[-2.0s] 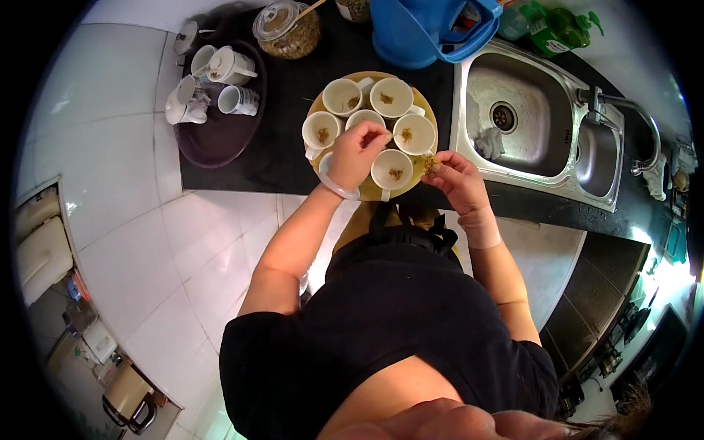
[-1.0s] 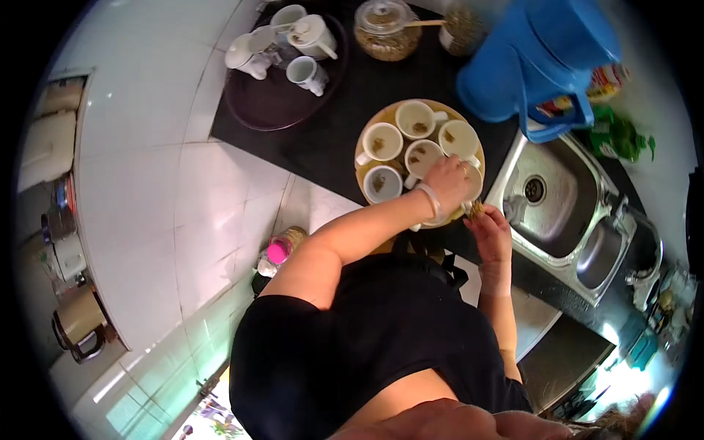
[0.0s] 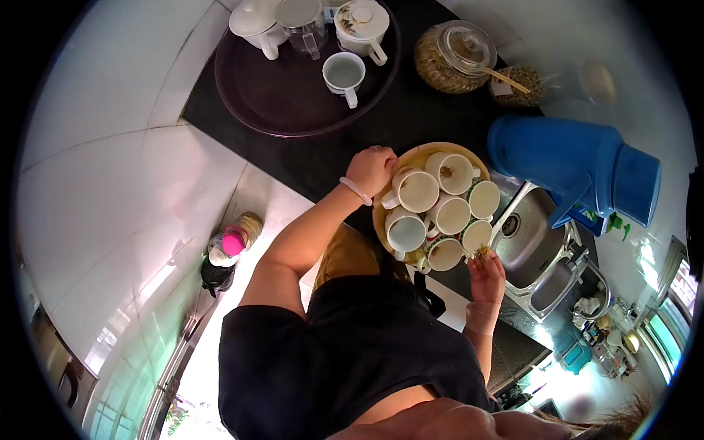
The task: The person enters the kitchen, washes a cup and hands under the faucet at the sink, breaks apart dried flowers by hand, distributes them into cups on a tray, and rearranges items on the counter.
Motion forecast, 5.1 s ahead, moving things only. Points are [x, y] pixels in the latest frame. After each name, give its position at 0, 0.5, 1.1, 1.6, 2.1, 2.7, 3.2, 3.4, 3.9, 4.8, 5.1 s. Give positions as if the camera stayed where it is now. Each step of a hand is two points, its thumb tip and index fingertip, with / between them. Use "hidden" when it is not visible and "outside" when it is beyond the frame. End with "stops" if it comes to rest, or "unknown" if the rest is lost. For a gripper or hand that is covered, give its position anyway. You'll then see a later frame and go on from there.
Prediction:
bunch of dried flowers: [482, 253] [482, 259] [483, 271] [492, 277] [486, 274] [491, 267] [488, 265] [487, 266] [486, 264] [484, 259] [487, 256]
left hand: [395, 160]/[392, 159] [417, 135]/[412, 132] [417, 132]/[412, 131] [475, 226]/[473, 220] [476, 249]/[476, 242] [493, 248]/[490, 246] [464, 228]/[464, 224] [462, 227]/[459, 222] [457, 229]/[459, 223] [477, 264]/[476, 260] [481, 255]/[480, 251]
right hand: [489, 257]/[488, 251] [488, 264]/[488, 258] [488, 276]/[489, 269] [497, 281]/[497, 275] [490, 278]/[491, 272] [493, 273]/[493, 266] [492, 269]/[494, 265] [492, 269]/[493, 265] [490, 270]/[492, 265] [488, 265]/[489, 259] [494, 260]/[493, 255]

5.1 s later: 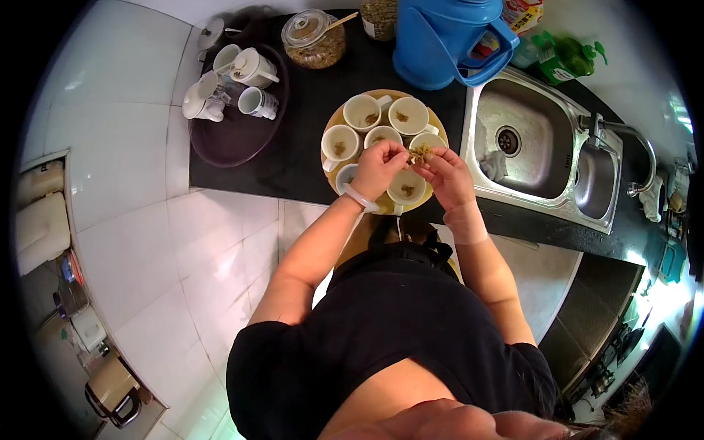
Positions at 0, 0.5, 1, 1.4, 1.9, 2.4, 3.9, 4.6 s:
bunch of dried flowers: [419, 155] [427, 149] [449, 148] [457, 152] [446, 164] [410, 198] [439, 191] [463, 195]
left hand: [407, 156]/[407, 155] [410, 144]/[410, 142] [392, 115]/[393, 111] [409, 113]/[409, 112] [418, 145]/[418, 142] [407, 193]/[405, 194] [399, 187]/[399, 184] [441, 142]/[442, 135]
right hand: [432, 155]/[429, 151] [439, 148]/[437, 143] [457, 150]/[456, 147] [468, 154]/[464, 150] [453, 165]/[452, 161] [412, 198]/[413, 193] [445, 187]/[442, 186] [471, 194]/[468, 193]

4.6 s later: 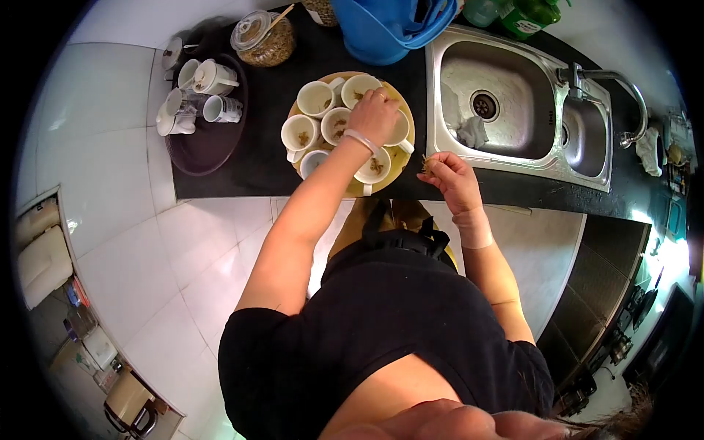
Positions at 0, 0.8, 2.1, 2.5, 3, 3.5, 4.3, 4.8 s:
bunch of dried flowers: [426, 164] [419, 158] [407, 149] [423, 153] [427, 159] [444, 160] [443, 153] [314, 146]
left hand: [396, 113]/[397, 106] [392, 130]/[390, 122] [392, 133]/[392, 129] [382, 132]/[380, 124] [383, 132]/[381, 122] [390, 131]/[390, 120] [206, 144]/[218, 140] [146, 126]/[144, 135]
right hand: [434, 161]/[430, 161] [427, 153]/[422, 152] [415, 142]/[409, 141] [432, 144]/[427, 142] [435, 149]/[431, 147] [449, 155]/[445, 153] [451, 139]/[447, 139] [320, 134]/[317, 135]

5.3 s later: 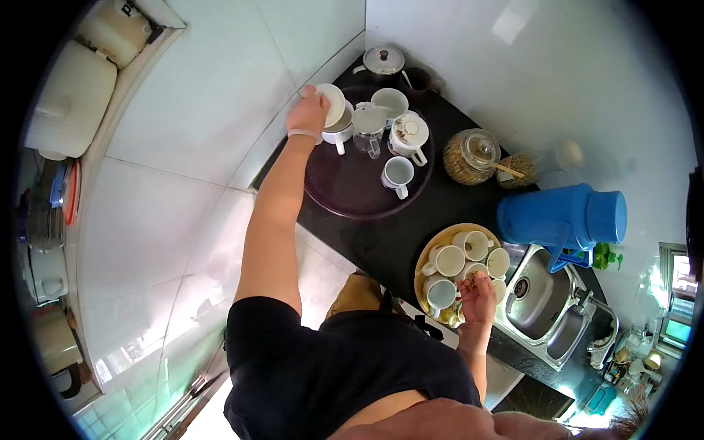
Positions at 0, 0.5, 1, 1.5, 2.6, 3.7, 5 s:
white ceramic mug lid: [327, 104] [335, 174] [330, 115] [340, 111] [343, 111] [372, 103] [372, 103]
left hand: [324, 100]/[312, 94] [336, 169]/[325, 161] [329, 108]/[314, 104] [341, 105]/[326, 98] [337, 105]/[324, 97] [362, 87]/[348, 81] [389, 110]/[381, 104]

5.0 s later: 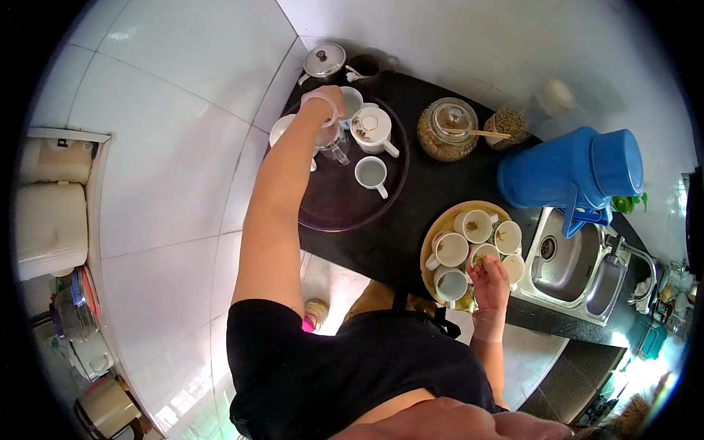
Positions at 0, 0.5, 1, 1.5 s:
left hand: [341, 113]/[331, 109] [333, 58]/[329, 60] [330, 96]/[319, 92] [316, 86]/[314, 86]

